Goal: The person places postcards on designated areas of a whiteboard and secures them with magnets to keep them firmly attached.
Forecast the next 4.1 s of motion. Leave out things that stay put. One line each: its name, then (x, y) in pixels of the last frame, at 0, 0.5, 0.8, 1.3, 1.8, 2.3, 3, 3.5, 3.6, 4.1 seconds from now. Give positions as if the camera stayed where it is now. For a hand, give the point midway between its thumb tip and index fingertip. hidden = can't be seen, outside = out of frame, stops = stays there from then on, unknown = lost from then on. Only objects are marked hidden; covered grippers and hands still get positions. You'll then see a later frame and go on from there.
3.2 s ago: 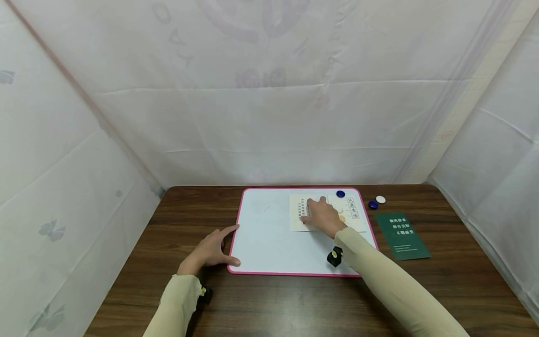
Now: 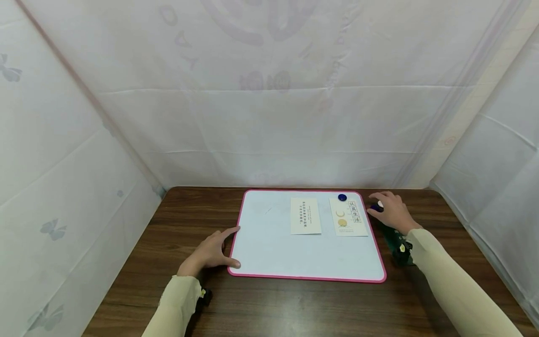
round blue magnet: (375, 207) (375, 207) (375, 207) (375, 208) (374, 208) (375, 208) (375, 204) (374, 203) (373, 203) (363, 199)

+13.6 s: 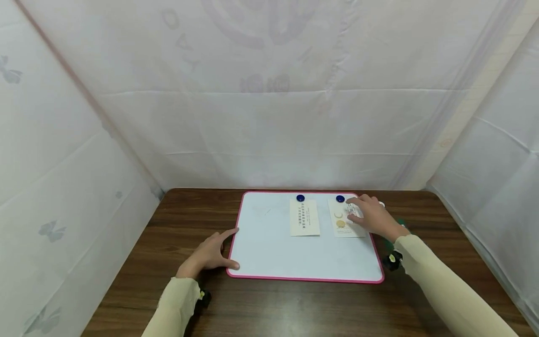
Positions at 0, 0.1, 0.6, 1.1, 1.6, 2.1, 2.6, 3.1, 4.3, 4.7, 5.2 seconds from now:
right hand: (341, 212) (346, 213) (360, 218) (373, 224) (386, 228) (389, 230) (388, 233) (388, 233) (394, 229) (397, 226) (397, 227)

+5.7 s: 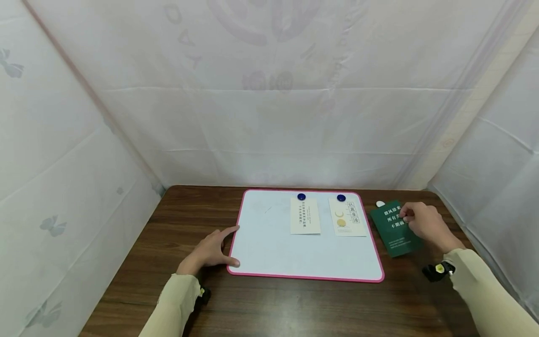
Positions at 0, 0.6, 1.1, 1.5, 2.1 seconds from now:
green postcard with white text: (397, 228) (396, 221) (392, 217) (387, 212) (378, 210)
right hand: (399, 219) (397, 211) (391, 202) (385, 198) (378, 196)

